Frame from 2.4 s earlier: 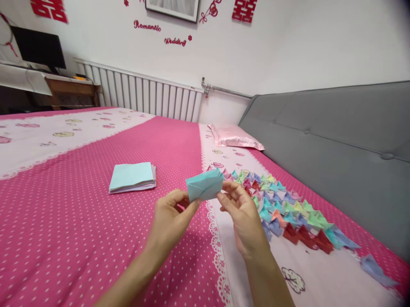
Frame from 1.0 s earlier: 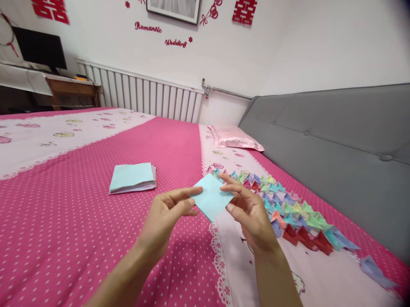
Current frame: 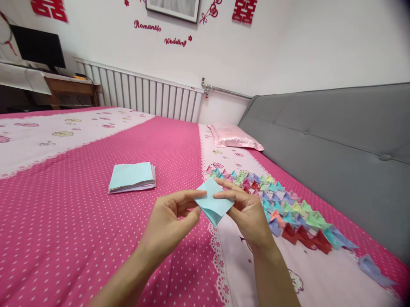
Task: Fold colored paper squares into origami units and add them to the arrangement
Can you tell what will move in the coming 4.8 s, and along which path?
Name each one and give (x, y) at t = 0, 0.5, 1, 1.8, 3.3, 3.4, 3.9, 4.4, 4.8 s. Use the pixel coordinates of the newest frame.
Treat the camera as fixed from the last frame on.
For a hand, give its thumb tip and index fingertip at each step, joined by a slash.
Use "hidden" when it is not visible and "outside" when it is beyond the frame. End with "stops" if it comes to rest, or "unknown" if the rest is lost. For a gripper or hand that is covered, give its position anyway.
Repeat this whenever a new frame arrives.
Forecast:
light blue folded paper: (213, 200) (212, 196) (211, 198) (208, 205) (202, 216) (203, 216) (214, 223) (213, 229) (198, 209)
left hand: (206, 210)/(209, 195) (204, 206)/(204, 193) (203, 208)/(204, 195) (202, 200)/(200, 198) (203, 199)/(209, 214) (205, 201)/(208, 220) (211, 207)/(210, 233) (221, 222)/(218, 236) (195, 194)/(200, 204)
right hand: (219, 202)/(215, 195) (223, 202)/(221, 195) (224, 200)/(222, 194) (218, 199)/(219, 198) (220, 199)/(217, 195) (221, 198)/(218, 191) (216, 200)/(216, 205) (214, 200)/(213, 209) (225, 200)/(212, 191)

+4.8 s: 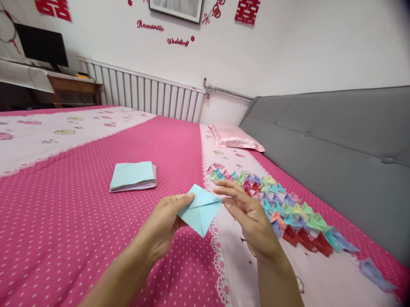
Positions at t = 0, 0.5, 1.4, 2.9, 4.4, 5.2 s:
light blue folded paper: (201, 209) (200, 209) (201, 210) (217, 216) (215, 205) (204, 197)
left hand: (197, 193)/(202, 203) (199, 195)/(207, 201) (216, 215)/(211, 218) (210, 213)/(206, 217) (214, 210)/(214, 210) (206, 203)/(209, 204)
right hand: (227, 200)/(215, 190) (215, 207)/(211, 204) (213, 204)/(223, 200) (225, 200)/(225, 191) (225, 195)/(227, 188) (217, 203)/(213, 193)

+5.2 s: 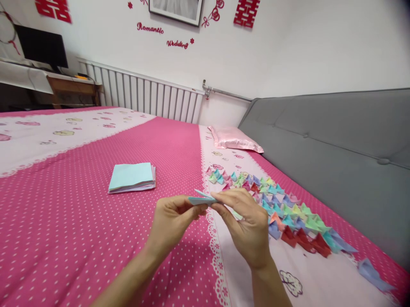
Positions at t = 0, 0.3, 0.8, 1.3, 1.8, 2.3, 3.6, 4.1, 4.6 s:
light blue folded paper: (203, 199) (205, 201) (207, 204) (211, 203) (207, 199) (207, 202) (210, 199) (212, 203) (222, 211)
left hand: (205, 205)/(208, 206) (207, 208)/(209, 206) (208, 209)/(210, 207) (215, 214)/(216, 220) (209, 207)/(212, 208) (210, 209)/(210, 211) (204, 197)/(209, 205) (206, 199)/(211, 207) (213, 206)/(220, 214)
right hand: (216, 205)/(211, 194) (218, 207)/(215, 199) (220, 209)/(216, 206) (223, 209)/(219, 212) (223, 204)/(221, 198) (225, 207)/(225, 208) (223, 206)/(219, 195) (220, 213)/(216, 201) (215, 210)/(213, 191)

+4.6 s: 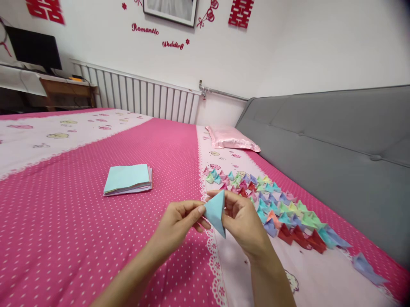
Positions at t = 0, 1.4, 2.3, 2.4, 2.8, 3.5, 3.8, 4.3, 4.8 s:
light blue folded paper: (216, 211) (206, 213) (206, 212) (208, 215) (213, 211) (215, 208) (215, 210) (200, 207) (203, 216)
left hand: (207, 206)/(214, 215) (198, 210)/(207, 194) (210, 215)/(203, 188) (213, 217)/(205, 190) (216, 221)/(218, 231) (213, 220)/(215, 231) (216, 223)/(217, 237) (206, 208)/(205, 220) (206, 210)/(212, 212)
right hand: (209, 211)/(207, 191) (213, 216)/(201, 195) (207, 213)/(205, 209) (209, 210)/(207, 215) (217, 199)/(214, 204) (222, 193)/(215, 197) (220, 194)/(213, 197) (205, 210)/(202, 197) (209, 212)/(210, 214)

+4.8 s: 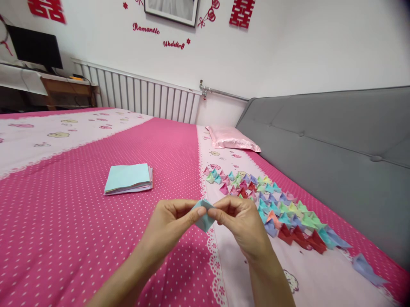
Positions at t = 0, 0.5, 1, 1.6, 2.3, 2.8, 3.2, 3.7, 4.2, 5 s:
light blue folded paper: (204, 215) (201, 219) (197, 214) (195, 209) (193, 216) (196, 215) (199, 217) (205, 215) (206, 212) (202, 218)
left hand: (207, 209)/(213, 211) (204, 207)/(206, 213) (196, 199)/(199, 214) (195, 197)/(200, 215) (197, 202)/(196, 221) (198, 202)/(198, 218) (200, 203)/(206, 223) (199, 219)/(217, 210) (206, 209)/(217, 213) (207, 215)/(206, 232)
right hand: (209, 211)/(211, 213) (203, 212)/(201, 213) (189, 227)/(191, 227) (185, 227)/(191, 213) (200, 234)/(190, 217) (196, 237)/(190, 216) (203, 221)/(193, 216) (204, 214)/(201, 215) (213, 206)/(214, 205) (206, 212)/(206, 200)

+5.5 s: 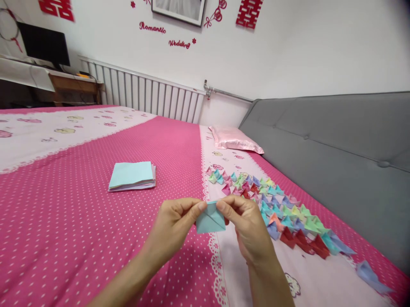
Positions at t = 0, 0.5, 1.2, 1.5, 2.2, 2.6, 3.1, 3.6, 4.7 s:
light blue folded paper: (210, 217) (202, 210) (204, 207) (206, 200) (208, 200) (213, 204) (210, 200) (206, 199) (211, 217)
left hand: (208, 204)/(207, 224) (218, 214)/(213, 214) (203, 214)/(200, 226) (202, 206)/(199, 220) (207, 207)/(210, 198) (208, 214)/(210, 203) (206, 209)/(207, 208) (203, 208)/(205, 189) (205, 212)/(217, 209)
right hand: (217, 203)/(216, 210) (215, 198)/(213, 204) (212, 203)/(212, 201) (220, 196)/(217, 201) (216, 211)/(218, 200) (218, 211)/(220, 206) (216, 208)/(217, 209) (213, 206)/(218, 203) (211, 209)/(210, 206)

